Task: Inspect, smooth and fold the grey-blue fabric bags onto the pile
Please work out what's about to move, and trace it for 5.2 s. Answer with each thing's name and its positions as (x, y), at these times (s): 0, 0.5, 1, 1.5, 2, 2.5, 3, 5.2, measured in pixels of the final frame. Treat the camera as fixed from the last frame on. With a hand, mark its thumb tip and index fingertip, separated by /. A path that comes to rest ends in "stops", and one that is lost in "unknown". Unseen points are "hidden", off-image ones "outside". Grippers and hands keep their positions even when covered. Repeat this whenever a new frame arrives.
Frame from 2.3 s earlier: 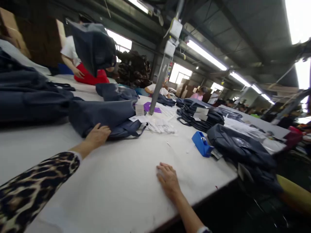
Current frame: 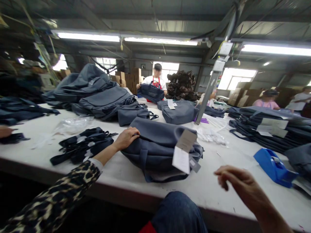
grey-blue fabric bag: (160, 148) (159, 147) (168, 156) (171, 157) (179, 165) (179, 159) (180, 158) hidden
left hand: (139, 135)/(140, 136) (149, 168)/(153, 158) (162, 181)/(165, 169) (168, 177)/(171, 171) (159, 134)/(159, 124) (161, 126)/(159, 122) (164, 128)/(160, 129) unknown
right hand: (223, 171)/(220, 172) (193, 165)/(186, 156) (203, 178)/(200, 177) (197, 163)/(193, 164) (223, 164)/(213, 158) (226, 146)/(229, 143) (213, 157)/(222, 165) unknown

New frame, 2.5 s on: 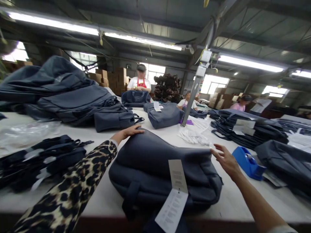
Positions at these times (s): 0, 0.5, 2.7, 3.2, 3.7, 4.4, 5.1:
grey-blue fabric bag: (164, 172) (164, 175) hidden hidden (170, 171) (168, 166) (170, 166)
left hand: (145, 131)/(143, 127) (148, 134)/(144, 134) unknown
right hand: (211, 150)/(213, 146) (199, 162)/(207, 168) unknown

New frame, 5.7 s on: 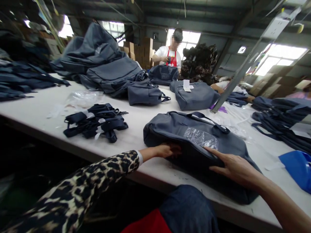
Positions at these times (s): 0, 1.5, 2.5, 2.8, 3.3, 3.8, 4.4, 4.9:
grey-blue fabric bag: (199, 151) (204, 148) (201, 142) (175, 128) (188, 140) (225, 177) (260, 211) (282, 224)
left hand: (182, 155)/(181, 157) (167, 149)/(171, 145) (178, 155)/(179, 150) (176, 155)/(180, 151) unknown
right hand: (212, 163)/(204, 146) (199, 169)/(194, 157) (200, 166)/(197, 157) unknown

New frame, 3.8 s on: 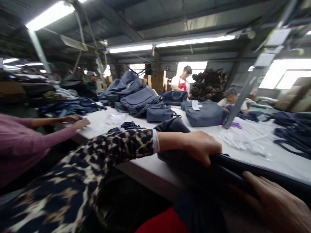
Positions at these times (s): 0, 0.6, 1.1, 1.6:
grey-blue fabric bag: (219, 170) (234, 182) (243, 186) (214, 176)
left hand: (210, 166)/(213, 160) (223, 163)/(221, 160) (201, 185)/(230, 143) (191, 149)/(191, 150)
right hand: (239, 190)/(240, 183) (251, 178)/(250, 181) (245, 171)/(254, 173) (234, 182)/(240, 156)

